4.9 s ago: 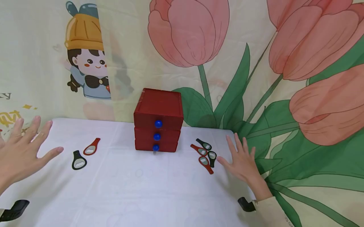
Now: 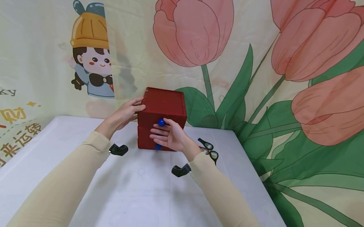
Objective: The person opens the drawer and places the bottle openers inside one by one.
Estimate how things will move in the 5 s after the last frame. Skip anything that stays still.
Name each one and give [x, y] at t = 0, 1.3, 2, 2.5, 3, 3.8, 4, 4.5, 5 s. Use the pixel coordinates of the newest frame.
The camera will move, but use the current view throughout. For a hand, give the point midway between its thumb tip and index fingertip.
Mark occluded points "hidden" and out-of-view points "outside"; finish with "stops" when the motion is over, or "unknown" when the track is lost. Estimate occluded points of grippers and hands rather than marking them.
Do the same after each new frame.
red drawer with blue knob: [162, 120] [162, 121] [161, 124] [161, 127] [161, 129] [160, 132] [160, 133] stops
right hand: [157, 122] [158, 123] [158, 128] [157, 132] [157, 134] [156, 139] [156, 140] [156, 142] [156, 144]

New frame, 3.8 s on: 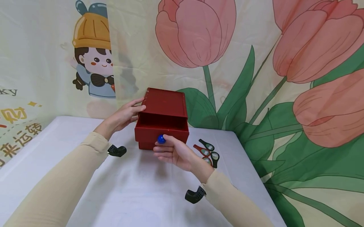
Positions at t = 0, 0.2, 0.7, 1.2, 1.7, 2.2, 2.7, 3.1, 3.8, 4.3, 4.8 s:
right hand: [158, 140] [158, 141] [158, 143] [157, 145] [157, 147] [157, 149] [157, 150] [157, 150] [172, 157] [193, 159] [205, 158]

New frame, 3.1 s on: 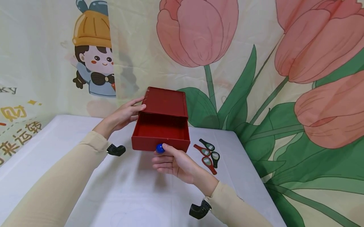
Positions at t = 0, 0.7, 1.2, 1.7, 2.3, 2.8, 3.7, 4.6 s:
red bottle opener: [209, 165] [209, 165] [209, 165] [209, 165] [209, 165] [209, 164] [207, 168] [208, 172]
right hand: [157, 150] [173, 157] [194, 159] [206, 158] [209, 162] [208, 163] [206, 168] [206, 174]

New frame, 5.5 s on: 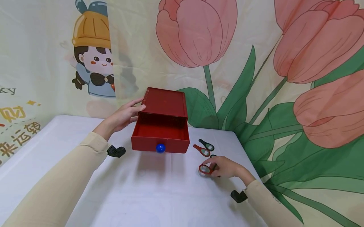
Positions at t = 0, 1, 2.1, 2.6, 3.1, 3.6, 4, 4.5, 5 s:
red bottle opener: [208, 170] [200, 129] [168, 123] [158, 126] [152, 131] [148, 134] stops
right hand: [206, 171] [200, 129] [167, 122] [157, 125] [150, 130] [145, 134] [145, 133] [166, 121] [198, 123]

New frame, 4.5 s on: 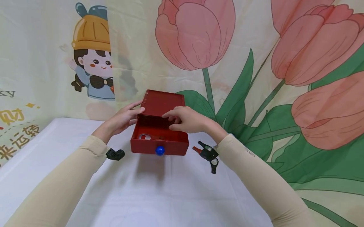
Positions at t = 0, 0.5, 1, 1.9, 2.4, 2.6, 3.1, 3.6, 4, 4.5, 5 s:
right hand: [165, 123] [197, 125] [212, 137] [215, 160] [210, 163] [211, 164] [213, 169] [211, 169] [211, 170] [212, 170] [210, 163]

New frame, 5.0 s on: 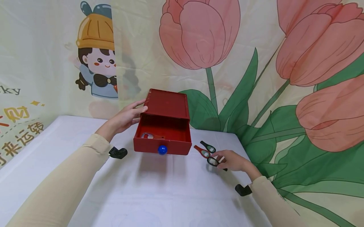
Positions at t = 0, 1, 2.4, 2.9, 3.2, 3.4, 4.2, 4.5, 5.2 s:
black bottle opener: [216, 163] [204, 128] [174, 128] [171, 134] [171, 136] [170, 137] stops
right hand: [213, 163] [202, 128] [173, 127] [169, 132] [168, 134] [166, 136] [170, 132] [178, 127] [195, 134]

